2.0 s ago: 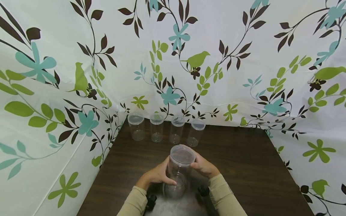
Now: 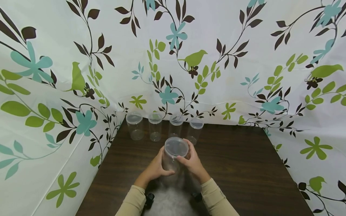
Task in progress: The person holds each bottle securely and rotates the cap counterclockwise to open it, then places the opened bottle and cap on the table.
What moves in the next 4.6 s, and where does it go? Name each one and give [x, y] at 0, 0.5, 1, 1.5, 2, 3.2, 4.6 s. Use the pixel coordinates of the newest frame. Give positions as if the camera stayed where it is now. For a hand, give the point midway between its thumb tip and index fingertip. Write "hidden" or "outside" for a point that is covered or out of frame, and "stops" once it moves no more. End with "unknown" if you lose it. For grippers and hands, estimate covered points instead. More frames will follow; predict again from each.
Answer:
wide clear plastic jar: [173, 164] [176, 178] [174, 170] [170, 157] [173, 159] [175, 176] [173, 163]
wide translucent round lid: [176, 147] [181, 155] [178, 147] [171, 141] [177, 144] [180, 153] [177, 146]
left hand: [169, 160] [173, 170] [171, 163] [166, 156] [170, 158] [172, 167] [170, 160]
right hand: [178, 149] [183, 155] [185, 148] [180, 148] [178, 148] [182, 153] [176, 149]

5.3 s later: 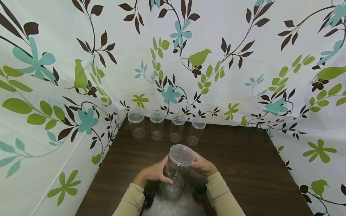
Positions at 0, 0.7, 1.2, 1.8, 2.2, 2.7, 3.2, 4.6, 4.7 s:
wide clear plastic jar: [176, 176] [172, 159] [174, 159] [174, 165] [176, 177] [175, 169] [172, 158] [176, 165] [176, 165]
wide translucent round lid: [182, 154] [174, 142] [179, 145] [180, 148] [182, 154] [179, 148] [175, 142] [185, 144] [187, 143]
left hand: [173, 167] [168, 157] [170, 157] [171, 161] [172, 168] [171, 162] [169, 156] [174, 162] [174, 162]
right hand: [182, 156] [184, 147] [180, 148] [179, 150] [182, 156] [185, 149] [180, 148] [188, 146] [190, 146]

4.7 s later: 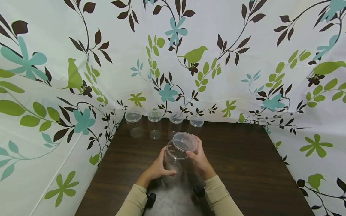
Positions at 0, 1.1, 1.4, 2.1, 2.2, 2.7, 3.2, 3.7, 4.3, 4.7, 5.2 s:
wide clear plastic jar: [175, 164] [180, 156] [183, 156] [184, 155] [185, 154] [188, 151] [192, 149] stops
wide translucent round lid: [184, 142] [217, 143] [218, 142] [210, 135] [209, 134] [208, 134] [208, 134] [209, 134] [208, 134] [211, 135] [211, 135]
left hand: [172, 161] [176, 158] [179, 158] [179, 157] [180, 157] [183, 155] [187, 152] stops
right hand: [188, 144] [221, 142] [219, 140] [210, 136] [209, 135] [208, 135] [208, 136] [209, 136] [207, 135] [199, 131] [193, 130]

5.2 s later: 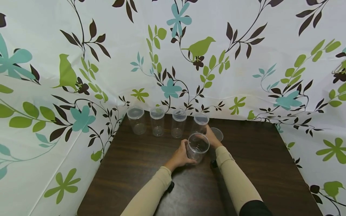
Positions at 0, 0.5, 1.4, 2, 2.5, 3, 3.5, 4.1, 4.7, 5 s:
narrow clear plastic jar: [199, 128] [208, 124] [191, 152] [180, 165] [180, 164] [180, 160] [182, 162] [179, 169] [180, 159] [180, 160]
small translucent round lid: [201, 119] [217, 113] [192, 131] [172, 147] [172, 148] [172, 144] [177, 143] [172, 153] [173, 144] [174, 144]
left hand: [192, 154] [192, 153] [171, 147] [173, 148] [176, 150] [175, 146] [171, 148] [171, 154] [174, 147] [173, 147]
right hand: [197, 129] [208, 122] [187, 149] [175, 166] [175, 165] [177, 161] [177, 162] [175, 169] [176, 162] [176, 161]

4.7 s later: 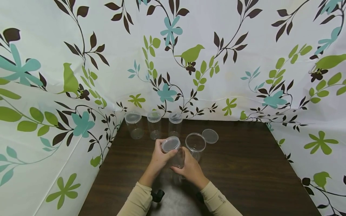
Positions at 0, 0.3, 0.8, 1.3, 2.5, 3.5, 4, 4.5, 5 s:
narrow clear plastic jar: [177, 159] [177, 159] [179, 172] [177, 164] [176, 172] [176, 159] [176, 162] [175, 174] [175, 160]
small translucent round lid: [170, 144] [171, 143] [172, 153] [169, 148] [168, 152] [171, 143] [173, 143] [167, 156] [168, 146]
left hand: [171, 147] [170, 146] [166, 150] [170, 151] [165, 152] [170, 147] [165, 145] [165, 155] [169, 147]
right hand: [174, 161] [173, 160] [173, 173] [172, 165] [170, 174] [174, 161] [172, 163] [170, 172] [171, 163]

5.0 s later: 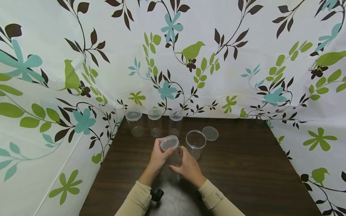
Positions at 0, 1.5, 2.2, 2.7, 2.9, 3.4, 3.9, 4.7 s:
narrow clear plastic jar: [176, 157] [175, 176] [175, 156] [175, 157] [175, 160] [175, 178] [174, 163] [175, 160]
small translucent round lid: [169, 143] [166, 158] [167, 144] [169, 143] [171, 143] [165, 159] [166, 148] [171, 143]
left hand: [169, 144] [165, 157] [168, 144] [167, 145] [165, 144] [163, 157] [167, 148] [166, 145]
right hand: [172, 160] [170, 176] [173, 160] [172, 160] [171, 162] [170, 180] [170, 165] [172, 162]

